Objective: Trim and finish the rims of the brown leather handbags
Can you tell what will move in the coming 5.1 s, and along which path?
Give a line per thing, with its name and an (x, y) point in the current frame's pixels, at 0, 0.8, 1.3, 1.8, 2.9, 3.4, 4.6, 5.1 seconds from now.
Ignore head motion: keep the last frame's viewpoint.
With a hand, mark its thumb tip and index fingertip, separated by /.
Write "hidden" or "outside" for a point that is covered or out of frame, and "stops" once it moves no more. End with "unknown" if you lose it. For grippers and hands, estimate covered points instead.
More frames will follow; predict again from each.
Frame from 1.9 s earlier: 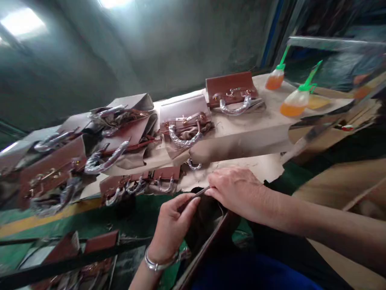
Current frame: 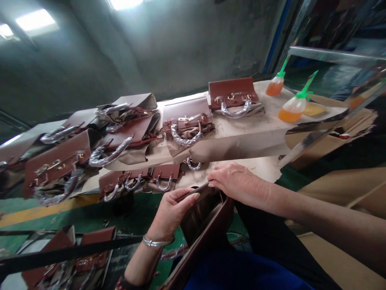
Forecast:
brown leather handbag with olive lining: (204, 226) (198, 213) (215, 237) (242, 249) (226, 226) (221, 225) (231, 231) (230, 234)
left hand: (200, 197)/(200, 193) (205, 190)/(206, 200) (200, 195)/(199, 201) (209, 208)/(210, 208) (202, 196)/(198, 202) (200, 198)/(198, 204) (208, 193)/(201, 197) (212, 195)/(206, 200)
right hand: (211, 182)/(214, 186) (200, 230)/(209, 217) (244, 278)/(254, 267) (243, 210)/(239, 203) (216, 181)/(221, 181) (212, 181)/(218, 182) (222, 186)/(228, 188) (226, 184)/(234, 186)

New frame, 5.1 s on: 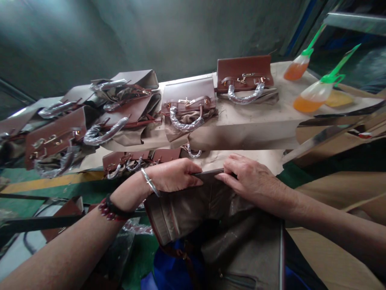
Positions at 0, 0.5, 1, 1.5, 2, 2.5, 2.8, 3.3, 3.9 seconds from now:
brown leather handbag with olive lining: (217, 224) (209, 227) (213, 229) (215, 228) (213, 227) (214, 228) (212, 223) (215, 224) (213, 227)
left hand: (204, 185)/(197, 189) (204, 190)/(210, 186) (209, 186)/(212, 189) (211, 185)/(213, 190) (209, 187)/(214, 190) (209, 186)/(214, 191) (210, 185)/(214, 188) (213, 186)/(216, 190) (213, 187)/(216, 191)
right hand: (221, 174)/(229, 177) (214, 174)/(220, 178) (218, 179)/(228, 184) (223, 172)/(229, 177) (218, 167)/(229, 174) (217, 174)/(220, 178) (223, 161)/(225, 168) (222, 171)/(222, 173) (220, 161)/(225, 171)

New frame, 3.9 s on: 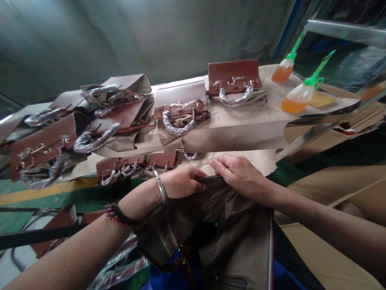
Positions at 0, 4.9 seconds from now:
brown leather handbag with olive lining: (206, 230) (224, 197)
right hand: (212, 164)/(217, 174) (258, 158)/(260, 168)

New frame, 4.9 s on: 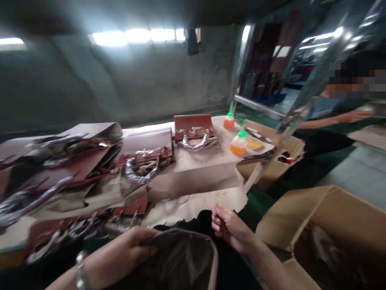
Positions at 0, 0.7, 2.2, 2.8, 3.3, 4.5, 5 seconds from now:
brown leather handbag with olive lining: (175, 262) outside outside outside outside outside outside
left hand: (159, 259)/(167, 255) (154, 254)/(162, 251) (145, 276)/(154, 266) (159, 265)/(164, 261) (174, 254)/(176, 252) (165, 269)/(172, 257) (166, 273)/(173, 262)
right hand: (214, 202)/(216, 212) (180, 246)/(180, 222) (167, 238)/(162, 229) (166, 238)/(171, 241) (179, 226)/(177, 220) (181, 234)/(185, 232) (180, 232)/(186, 228)

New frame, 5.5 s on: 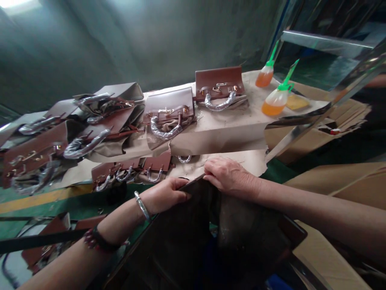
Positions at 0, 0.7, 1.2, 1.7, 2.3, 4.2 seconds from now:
brown leather handbag with olive lining: (208, 235) (211, 218) (211, 223) (211, 225) (215, 224) (195, 206)
left hand: (192, 201)/(197, 196) (191, 196)/(193, 193) (194, 197)/(197, 193) (194, 197)/(198, 193) (205, 193)/(208, 185) (196, 184)/(198, 181)
right hand: (206, 176)/(209, 175) (203, 177)/(206, 178) (204, 179)/(206, 179) (206, 179)/(207, 179) (206, 175)/(207, 173) (201, 178)/(202, 180)

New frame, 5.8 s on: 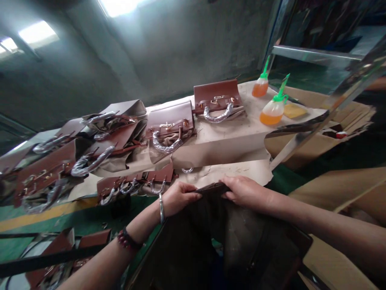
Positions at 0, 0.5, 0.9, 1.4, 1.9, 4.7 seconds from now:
brown leather handbag with olive lining: (217, 242) (213, 248) (210, 260) (218, 251) (216, 246) hidden
left hand: (204, 197)/(202, 200) (180, 211)/(187, 209) (181, 213)/(187, 211) (189, 205)/(193, 207) (188, 202)/(191, 204) unknown
right hand: (223, 194)/(218, 187) (215, 211)/(215, 218) (217, 233)/(217, 232) (201, 205)/(204, 206) (196, 187)/(204, 194) unknown

